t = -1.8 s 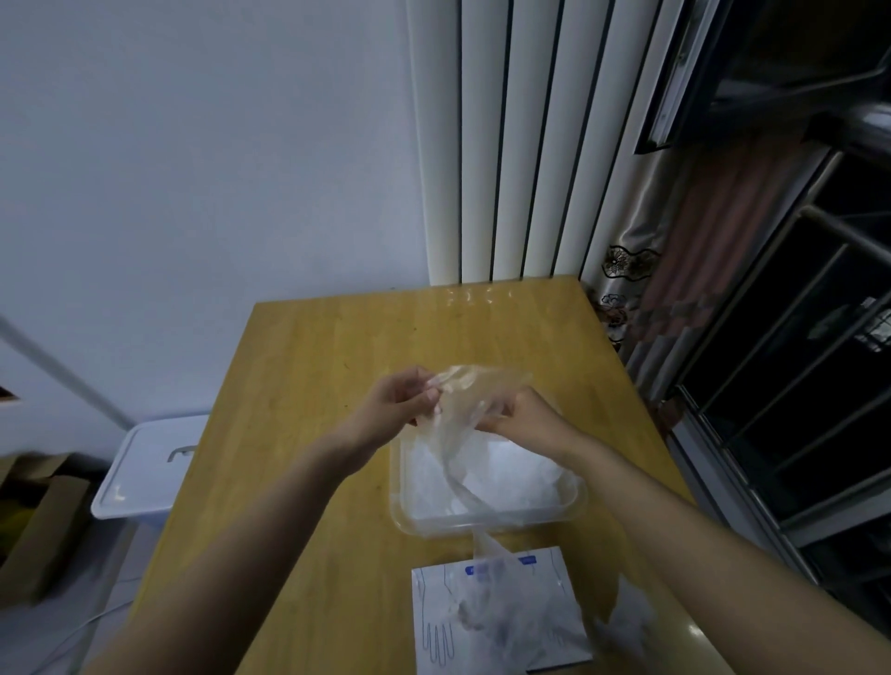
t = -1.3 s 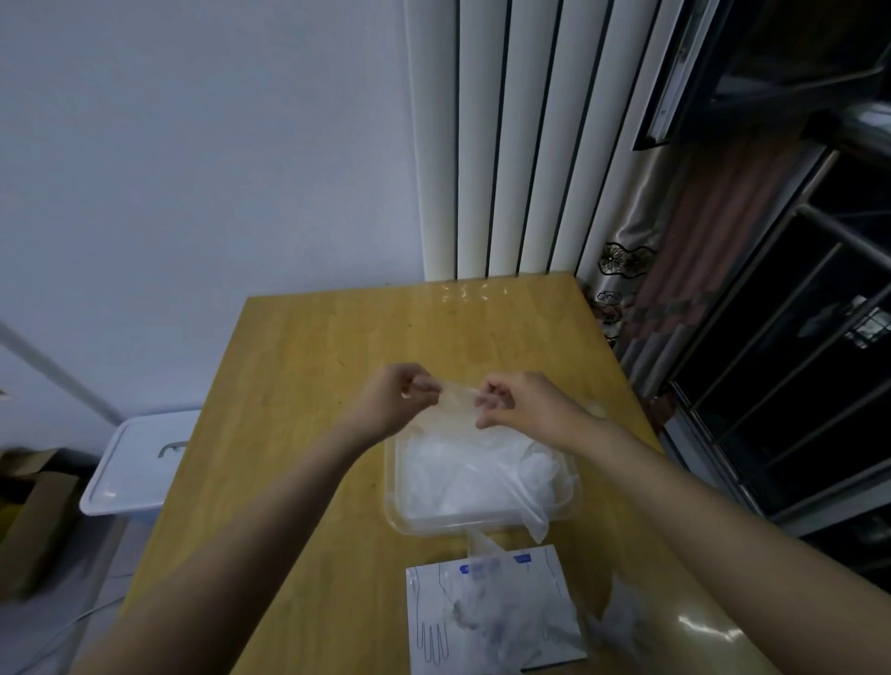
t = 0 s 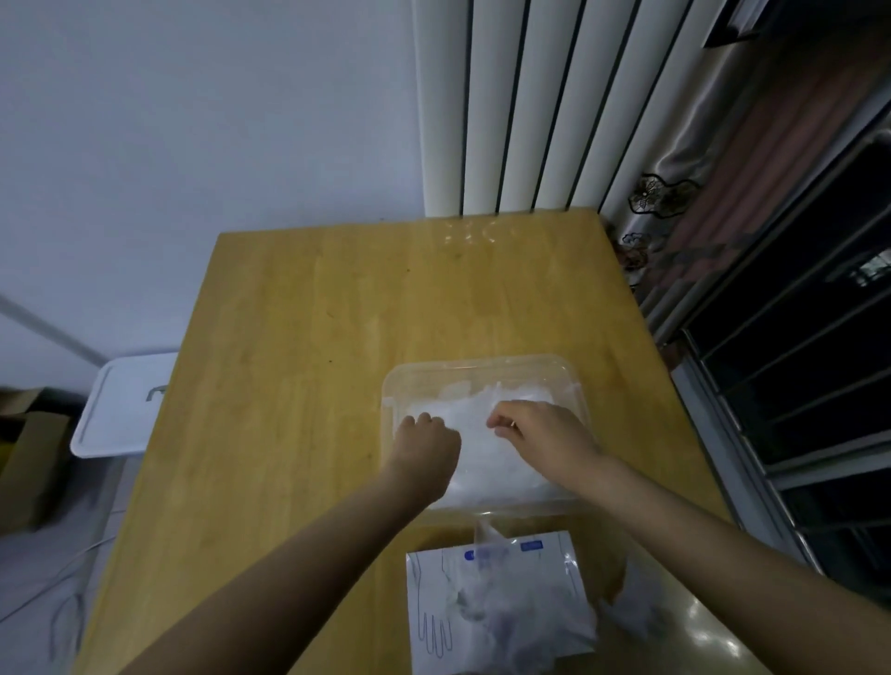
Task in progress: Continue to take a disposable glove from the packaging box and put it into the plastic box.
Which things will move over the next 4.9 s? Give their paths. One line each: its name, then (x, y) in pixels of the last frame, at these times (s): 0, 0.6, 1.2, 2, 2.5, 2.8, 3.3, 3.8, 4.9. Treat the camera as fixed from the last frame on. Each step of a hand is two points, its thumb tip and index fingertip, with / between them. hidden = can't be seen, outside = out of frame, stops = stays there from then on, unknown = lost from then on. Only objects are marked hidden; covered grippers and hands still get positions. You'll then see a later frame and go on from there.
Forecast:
clear disposable glove: (515, 603) (515, 603) (516, 609) (561, 548) (550, 560) (515, 510) (500, 464) (495, 469) (484, 423)
left hand: (438, 446)/(443, 439) (439, 477)/(458, 420) (461, 531)/(487, 518) (485, 630)/(472, 556) (537, 537)/(543, 471) (494, 463)/(489, 487) (443, 451)/(437, 475) (455, 431)/(454, 434) (425, 423)/(435, 418)
right hand: (491, 423)/(481, 416) (511, 468)/(482, 416) (505, 555)/(542, 576) (599, 483)/(603, 508) (544, 500)/(534, 515) (544, 503)/(555, 442) (543, 460)/(549, 474) (525, 469)/(522, 451) (495, 429)/(485, 423)

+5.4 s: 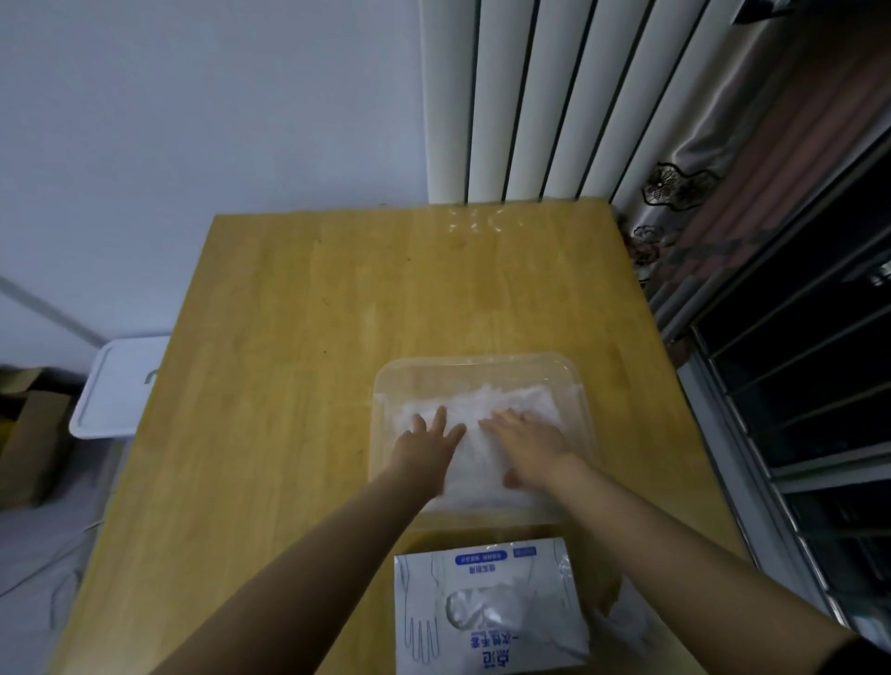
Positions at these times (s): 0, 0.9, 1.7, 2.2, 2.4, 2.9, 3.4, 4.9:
clear disposable glove: (490, 607) (490, 607) (509, 607) (474, 612) (473, 607) (473, 613) (482, 616) (538, 629)
white and blue glove packaging box: (489, 608) (489, 608) (491, 608) (488, 615) (488, 613) (487, 617) (486, 622) (506, 665)
left hand: (436, 482)/(462, 416) (467, 552)/(496, 538) (466, 664)/(476, 559) (459, 656)/(460, 560) (456, 657)/(457, 560) (457, 657)/(458, 559) (457, 655)/(454, 554) (514, 627)/(495, 564)
right hand: (504, 470)/(477, 409) (494, 594)/(491, 565) (543, 597)/(535, 600) (484, 617)/(479, 588) (489, 609)/(486, 593) (479, 608)/(468, 564) (498, 585)/(498, 597) (534, 552)/(537, 586)

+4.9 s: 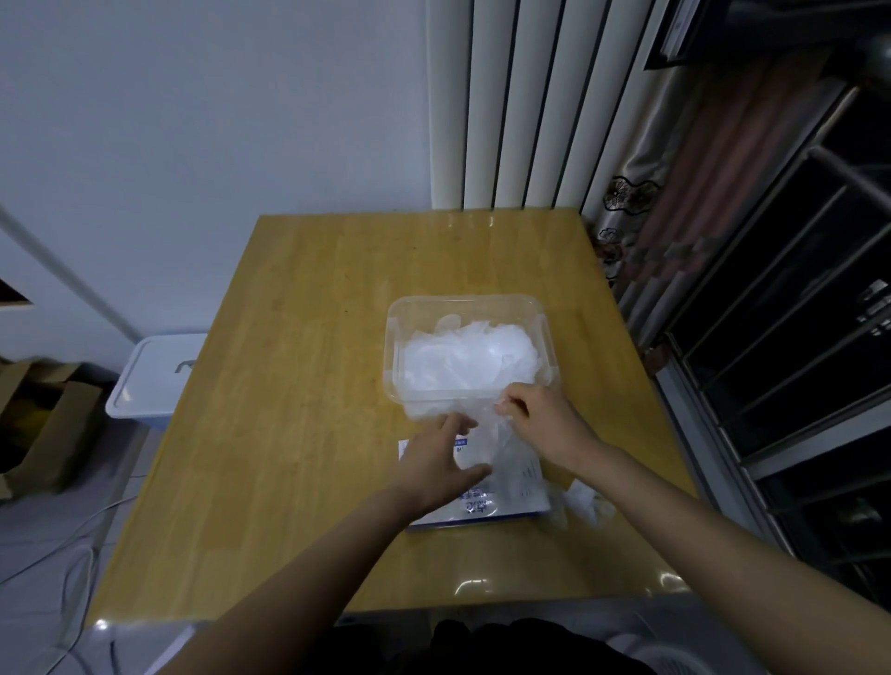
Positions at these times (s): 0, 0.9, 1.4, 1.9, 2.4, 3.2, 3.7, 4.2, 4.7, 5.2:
clear disposable glove: (504, 454) (504, 467) (509, 476) (452, 463) (443, 411) (480, 381) (471, 365) (464, 340) (470, 265) (467, 329)
white and blue glove packaging box: (472, 479) (472, 479) (472, 479) (465, 462) (469, 468) stops
left hand: (488, 461)/(475, 424) (457, 460)/(470, 438) (482, 441)/(484, 446) (434, 418)/(444, 429) (410, 350)/(416, 359) (436, 339)/(442, 353) (422, 340)/(419, 350) (443, 306)/(441, 301) (423, 293)/(426, 291) (417, 362)/(422, 363)
right hand: (501, 401)/(502, 419) (512, 404)/(518, 417) (510, 437)/(490, 440) (478, 463)/(467, 437) (484, 474)/(475, 445) (511, 345)/(496, 348) (524, 356)/(540, 338) (482, 287)/(475, 289) (479, 294)/(474, 292) (457, 353)/(454, 360)

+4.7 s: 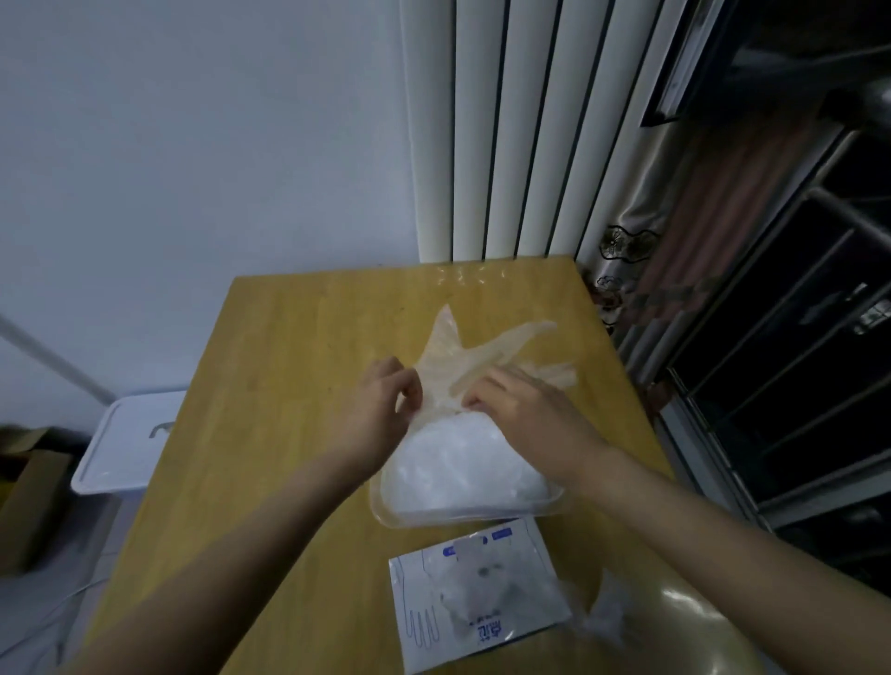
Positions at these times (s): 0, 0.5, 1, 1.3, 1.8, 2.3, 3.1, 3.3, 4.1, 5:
clear disposable glove: (466, 376) (465, 428) (460, 460) (462, 461) hidden hidden hidden hidden hidden hidden
clear disposable glove: (487, 582) (487, 582) (487, 582) (487, 582) (487, 582) (481, 588) (524, 568) (523, 559) (495, 493) (475, 472)
left hand: (412, 398)/(416, 403) (409, 464)/(415, 460) (424, 493)/(443, 439) (422, 480)/(436, 439) (442, 523)/(462, 506) (450, 623)/(436, 546) (494, 581)/(469, 508) (534, 568)/(503, 493) (490, 493)/(452, 446) (441, 431)/(437, 429)
right hand: (477, 407)/(472, 406) (454, 459)/(451, 464) (486, 488)/(465, 436) (483, 477)/(469, 435) (453, 556)/(445, 518) (498, 540)/(484, 557) (505, 465)/(535, 501) (508, 477)/(520, 499) (495, 472)/(507, 470) (519, 442)/(517, 451)

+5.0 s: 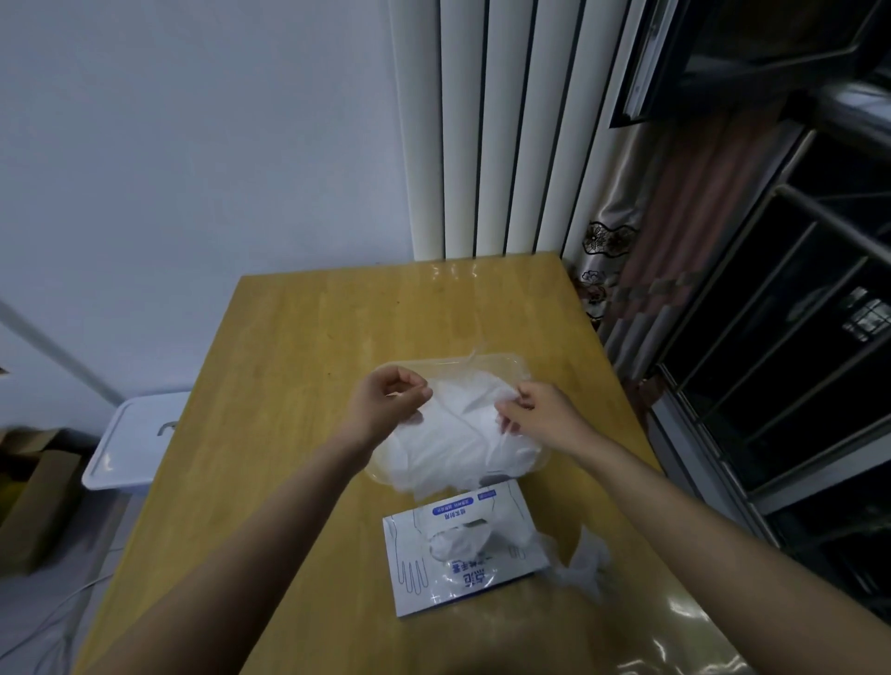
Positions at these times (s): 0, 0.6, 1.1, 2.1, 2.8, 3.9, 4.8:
clear disposable glove: (457, 425) (451, 401) (453, 404) (454, 419) hidden hidden hidden
clear disposable glove: (466, 540) (466, 540) (466, 540) (466, 540) (483, 534) (453, 554) (464, 549)
white and blue glove packaging box: (464, 547) (464, 547) (464, 547) (464, 547) (467, 540) (459, 568) (464, 559)
left hand: (427, 389)/(423, 388) (406, 387)/(403, 392) (407, 417)/(409, 391) (429, 419)/(444, 394) (450, 581)/(459, 515) (442, 526)/(440, 534) (453, 575)/(443, 506)
right hand: (498, 401)/(496, 411) (501, 381)/(498, 400) (486, 383)/(476, 361) (461, 402)/(455, 389) (513, 519)/(505, 515) (449, 530)/(450, 527) (470, 511)/(470, 518)

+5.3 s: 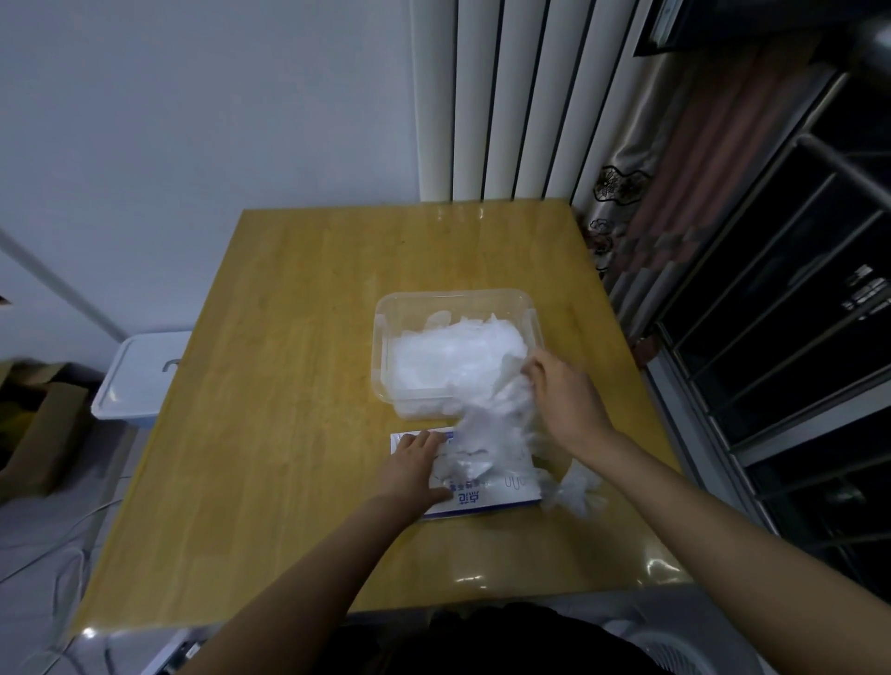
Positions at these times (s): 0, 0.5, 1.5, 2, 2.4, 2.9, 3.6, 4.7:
clear disposable glove: (497, 425) (492, 382) (506, 387) (498, 379) (494, 360) (462, 322) (459, 311) (455, 356)
left hand: (455, 485)/(446, 429) (471, 398)/(440, 345) (449, 522)/(458, 460) (463, 406)/(455, 353) (471, 360)/(457, 375) (450, 350)/(418, 334) (408, 300)/(403, 312) (441, 387)/(452, 339)
right hand: (531, 363)/(524, 378) (510, 317)/(515, 339) (528, 350)/(525, 362) (520, 340)/(515, 357) (527, 302)/(519, 321) (483, 320)/(494, 310) (509, 301)/(505, 315) (473, 378)/(455, 338)

